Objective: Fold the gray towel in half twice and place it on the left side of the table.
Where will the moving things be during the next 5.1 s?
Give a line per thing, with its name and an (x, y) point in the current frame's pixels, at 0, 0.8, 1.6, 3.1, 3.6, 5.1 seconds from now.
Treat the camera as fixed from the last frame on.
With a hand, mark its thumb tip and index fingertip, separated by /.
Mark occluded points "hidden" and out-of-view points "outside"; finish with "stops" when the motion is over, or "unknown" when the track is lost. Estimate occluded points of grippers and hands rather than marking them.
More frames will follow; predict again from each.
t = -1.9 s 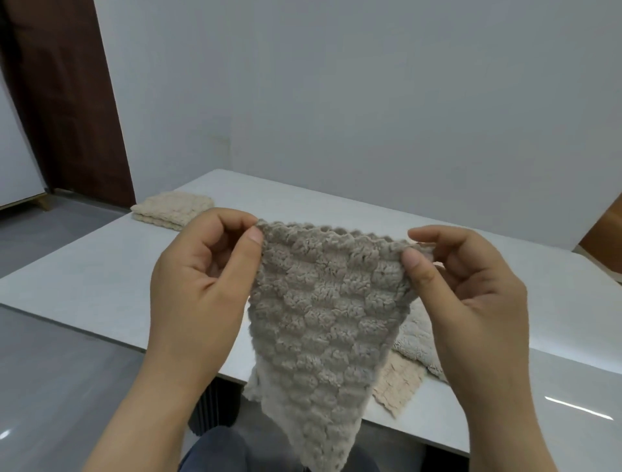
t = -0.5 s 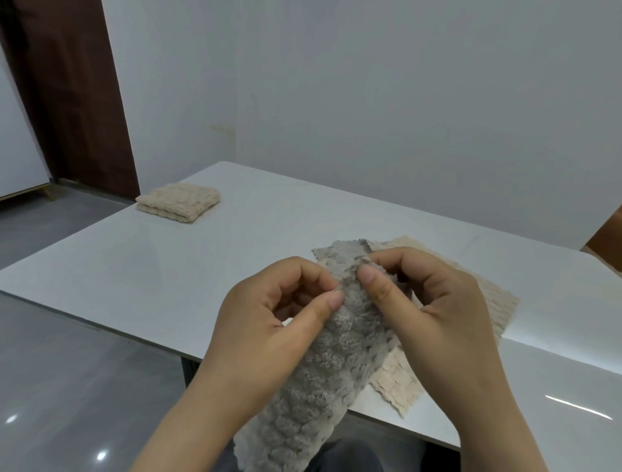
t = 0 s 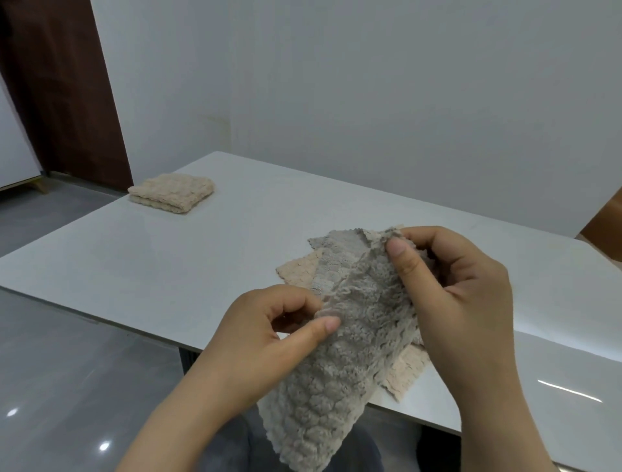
gray textured towel: (340, 355) (363, 343) (343, 360) (330, 350) (337, 340) (324, 380)
left hand: (341, 321)/(328, 331) (300, 349)/(287, 360) (268, 351)/(263, 345) (246, 290)/(252, 300) (308, 299)/(314, 288) (330, 308)/(324, 302)
right hand: (388, 241)/(387, 252) (450, 240)/(447, 247) (444, 283)/(439, 292) (442, 292)/(441, 305) (382, 297)/(388, 304) (333, 314)/(343, 319)

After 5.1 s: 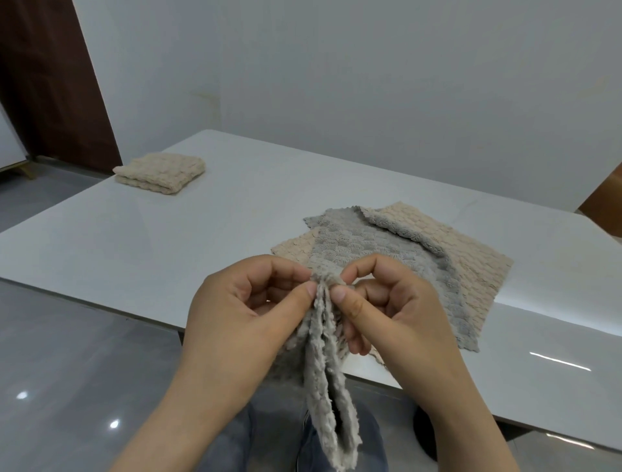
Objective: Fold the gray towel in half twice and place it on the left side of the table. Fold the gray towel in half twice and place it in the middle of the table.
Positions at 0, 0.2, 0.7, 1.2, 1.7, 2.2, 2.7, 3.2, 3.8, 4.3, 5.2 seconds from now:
gray textured towel: (321, 360) (323, 360) (315, 360) (278, 325) (278, 337) (272, 328) (280, 312) (264, 309) (204, 277) (198, 275) (200, 271)
left hand: (326, 285)/(320, 279) (318, 286)/(323, 277) (323, 284)/(316, 290) (261, 257)/(264, 266) (231, 251)/(239, 262) (228, 250)/(236, 256) (241, 253)/(232, 249) (249, 309)/(238, 263) (177, 268)/(181, 252) (160, 259)/(164, 247) (284, 275)/(295, 267)
right hand: (329, 291)/(340, 296) (328, 291)/(339, 294) (320, 296)/(328, 294) (329, 310)/(338, 286) (336, 291)/(348, 295) (319, 302)/(310, 300) (318, 308)/(328, 308) (301, 291)/(302, 282) (236, 278)/(259, 258) (235, 283)/(254, 268) (369, 296)/(367, 282)

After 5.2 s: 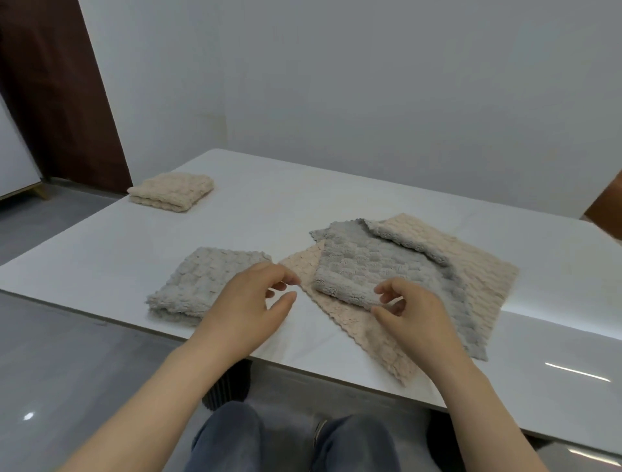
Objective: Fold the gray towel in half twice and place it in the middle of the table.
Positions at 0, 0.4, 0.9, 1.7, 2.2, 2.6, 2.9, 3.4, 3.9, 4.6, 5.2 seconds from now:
gray textured towel: (394, 270) (394, 270) (381, 268) (376, 299) (386, 304) (383, 300) (388, 297) (394, 274) (376, 242) (354, 309) (352, 324)
left hand: (293, 287)/(303, 279) (324, 307)/(335, 300) (333, 309)/(343, 293) (356, 297)/(355, 308) (378, 287)/(369, 298) (377, 283)/(371, 293) (364, 272)/(360, 283) (316, 242)/(325, 248) (290, 152)/(292, 154) (269, 193)/(266, 186) (302, 234)/(304, 229)
right hand: (375, 307)/(373, 292) (388, 306)/(387, 297) (396, 283)/(393, 292) (381, 285)/(376, 286) (365, 321)/(373, 299) (386, 299)/(381, 294) (412, 306)/(406, 294) (479, 268)/(466, 259) (525, 169)/(505, 156) (462, 220)/(462, 223) (422, 247)/(419, 243)

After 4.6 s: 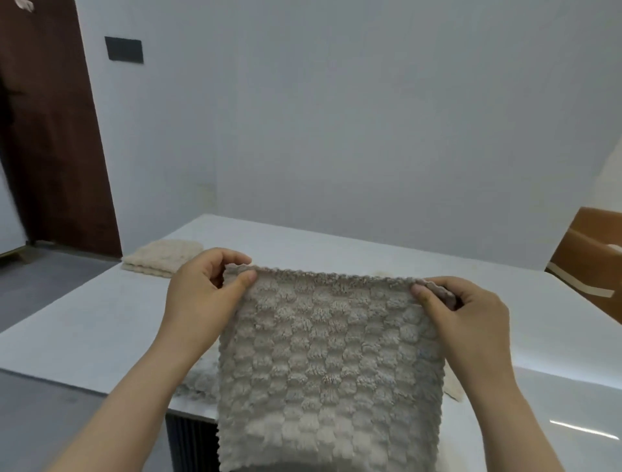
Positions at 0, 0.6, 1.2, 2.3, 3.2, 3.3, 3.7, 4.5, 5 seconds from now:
gray textured towel: (330, 370) (330, 381) (319, 388) (297, 403) (283, 411) (283, 411) (283, 411) (260, 390) (270, 392)
left hand: (254, 268)/(252, 263) (282, 302)/(284, 298) (294, 316)/(302, 308) (286, 330)/(295, 325) (290, 334)/(296, 329) (290, 332)/(298, 330) (288, 333)/(296, 333) (248, 310)/(252, 311) (242, 313)/(247, 319)
right hand: (414, 287)/(413, 289) (384, 310)/(381, 307) (345, 329)/(332, 318) (295, 334)/(297, 338) (296, 335)/(295, 336) (296, 334)/(295, 335) (294, 336)/(293, 336) (318, 342)/(320, 341) (326, 338)/(332, 340)

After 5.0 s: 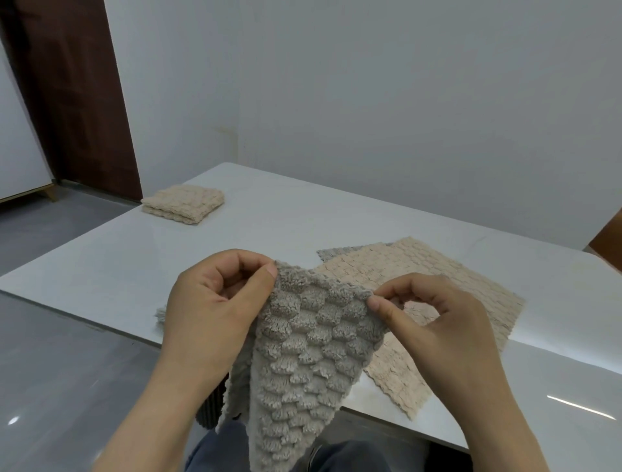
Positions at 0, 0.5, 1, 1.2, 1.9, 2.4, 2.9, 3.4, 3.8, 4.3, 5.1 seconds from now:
gray textured towel: (303, 355) (311, 360) (321, 374) (322, 380) (335, 385) (349, 372) (367, 360) (377, 355) (381, 352) (382, 353) (356, 353)
left hand: (274, 266)/(281, 273) (286, 268)/(293, 276) (334, 294)/(338, 297) (342, 296)/(344, 300) (342, 329)/(335, 316) (344, 351)/(316, 366) (338, 359)/(309, 377) (320, 377)/(301, 383) (322, 372)/(278, 390) (309, 386)/(271, 399) (261, 342)/(242, 371)
right hand: (368, 303)/(376, 306) (371, 318)/(375, 312) (345, 313)/(342, 285) (340, 313)/(345, 305) (350, 300)/(355, 305) (382, 276)/(382, 286) (418, 259)/(418, 269) (443, 246)/(444, 253) (449, 246)/(448, 252) (457, 247)/(453, 253) (452, 270)/(449, 275)

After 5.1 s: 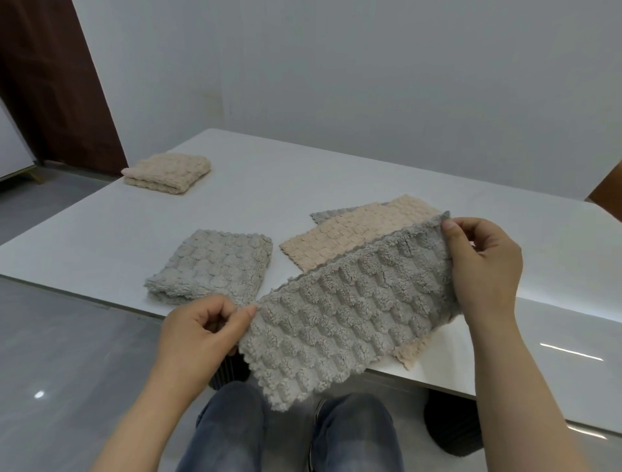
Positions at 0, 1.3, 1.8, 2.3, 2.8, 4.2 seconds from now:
gray textured towel: (350, 309) (295, 321) (294, 319) (294, 318) (313, 300) (332, 310)
left hand: (253, 304)/(235, 333) (233, 254)/(230, 269) (232, 250)/(231, 262) (234, 258)/(228, 271) (211, 239)/(200, 270) (323, 249)/(331, 258)
right hand: (448, 220)/(445, 226) (440, 272)/(422, 291) (361, 297)/(371, 307) (363, 299)/(371, 308) (421, 260)/(425, 280) (349, 267)/(346, 261)

